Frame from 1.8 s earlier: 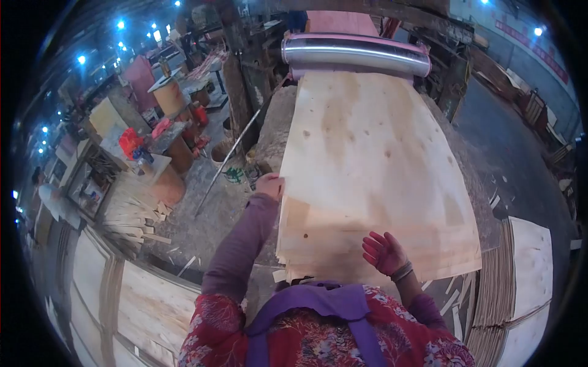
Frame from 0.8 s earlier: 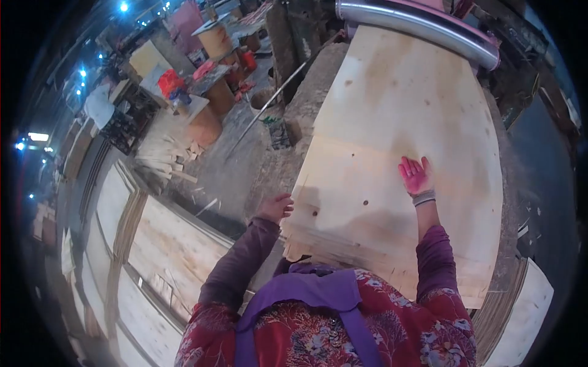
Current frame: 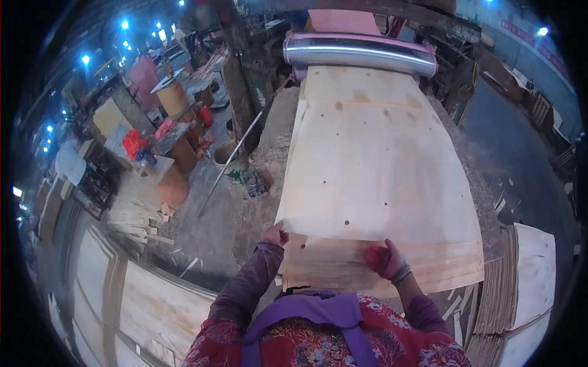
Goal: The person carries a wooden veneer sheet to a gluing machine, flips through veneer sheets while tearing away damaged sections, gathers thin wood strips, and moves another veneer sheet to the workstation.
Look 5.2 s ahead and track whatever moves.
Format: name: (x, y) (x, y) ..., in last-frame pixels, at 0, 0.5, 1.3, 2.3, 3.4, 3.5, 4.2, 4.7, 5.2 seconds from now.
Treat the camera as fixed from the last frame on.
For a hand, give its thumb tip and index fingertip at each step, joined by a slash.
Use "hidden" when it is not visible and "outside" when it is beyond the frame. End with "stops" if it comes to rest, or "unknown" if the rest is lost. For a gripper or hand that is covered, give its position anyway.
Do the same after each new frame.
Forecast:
pale wooden veneer sheet: (372, 158) (373, 153) (363, 115) (363, 115) hidden hidden hidden hidden hidden
pale wooden veneer sheet: hidden hidden (366, 210) (367, 165) (373, 151) (370, 156) (368, 159) hidden hidden
left hand: (281, 221)/(282, 226) (278, 237)/(278, 239) (285, 248)/(277, 242) (277, 227)/(272, 222) (281, 237)/(282, 228) (279, 244)/(280, 235) (290, 228)/(301, 218) outside outside/(462, 359)
right hand: (389, 241)/(374, 246) (401, 237)/(383, 242) (386, 173)/(378, 175) (381, 253)/(364, 263) (398, 239)/(386, 249) (391, 246)/(380, 254) (383, 252)/(372, 260) unknown

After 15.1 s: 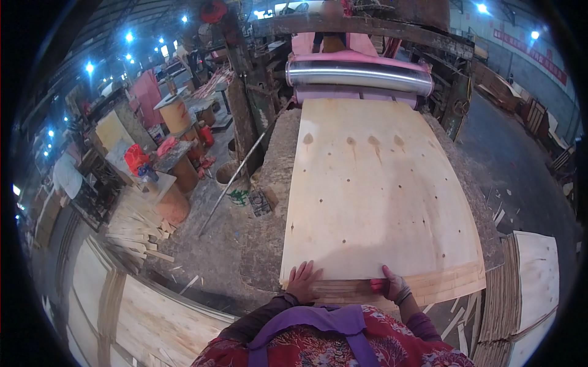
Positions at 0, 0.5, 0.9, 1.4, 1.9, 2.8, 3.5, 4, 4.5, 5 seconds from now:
pale wooden veneer sheet: (373, 180) (373, 179) (375, 179) (378, 177) (378, 178) (379, 179) (378, 179) (381, 173) (378, 151) (353, 112)
right hand: (387, 267)/(376, 276) (387, 266)/(376, 276) (388, 266)/(376, 277) (388, 266)/(376, 276) (388, 266)/(376, 276) (388, 266)/(376, 275) (388, 266)/(376, 276) (390, 260)/(380, 267) (382, 215)/(377, 218) (375, 213)/(367, 213)

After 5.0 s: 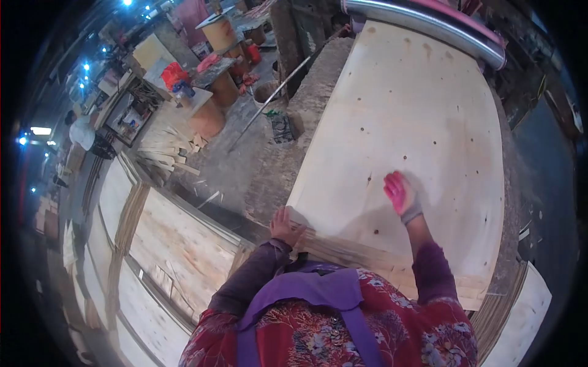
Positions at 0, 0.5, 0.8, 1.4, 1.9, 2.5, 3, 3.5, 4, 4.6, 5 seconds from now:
pale wooden veneer sheet: (386, 202) (360, 166) (335, 172) (391, 124) (404, 45) (404, 45) (404, 45) hidden hidden hidden hidden
pale wooden veneer sheet: hidden hidden hidden (356, 233) (356, 233) (390, 160) (377, 159) (398, 110) (382, 43) stops
pale wooden veneer sheet: hidden hidden hidden hidden hidden hidden hidden (374, 213) (386, 176) (399, 158) (395, 148)
left hand: (304, 228)/(285, 207) (297, 212)/(290, 204) (293, 199)/(290, 194) (278, 206)/(277, 199) (289, 216)/(286, 206) (288, 198)/(286, 192) (278, 190)/(274, 182) (274, 208)/(273, 201) (295, 220)/(287, 209) (292, 197)/(290, 188) (279, 194)/(281, 185)
right hand: (403, 176)/(396, 173) (383, 249)/(371, 247) (381, 252)/(368, 250) (395, 210)/(385, 218) (412, 154)/(402, 152) (381, 257)/(366, 255) (402, 249)/(382, 247) (408, 181)/(394, 184) (403, 184)/(393, 179) (379, 262)/(365, 260) (400, 251)/(378, 254)

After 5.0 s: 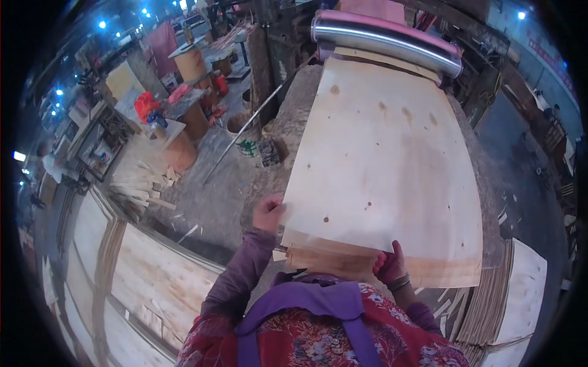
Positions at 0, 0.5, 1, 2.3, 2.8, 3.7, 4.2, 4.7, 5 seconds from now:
pale wooden veneer sheet: (384, 151) (382, 117) (386, 86) hidden hidden hidden hidden hidden hidden
pale wooden veneer sheet: hidden (373, 214) (382, 168) (389, 133) (380, 107) (380, 107) hidden hidden hidden
pale wooden veneer sheet: hidden hidden hidden (366, 235) (377, 194) (387, 159) (389, 144) (383, 109) (383, 109)
pale wooden veneer sheet: hidden hidden hidden hidden hidden hidden (367, 244) (367, 244) (383, 167)
left hand: (283, 208)/(283, 199) (280, 231)/(278, 224) (295, 235)/(288, 226) (282, 226)/(279, 219) (293, 235)/(285, 223) (291, 209)/(292, 200) (276, 224)/(276, 218) (290, 237)/(282, 226) (294, 234)/(288, 224)
right hand: (399, 242)/(381, 249) (401, 175)/(390, 180) (392, 200)/(383, 196) (400, 207)/(390, 216) (399, 174)/(389, 175) (398, 251)/(380, 255) (401, 222)/(390, 231) (400, 172)/(392, 170) (394, 215)/(386, 211)

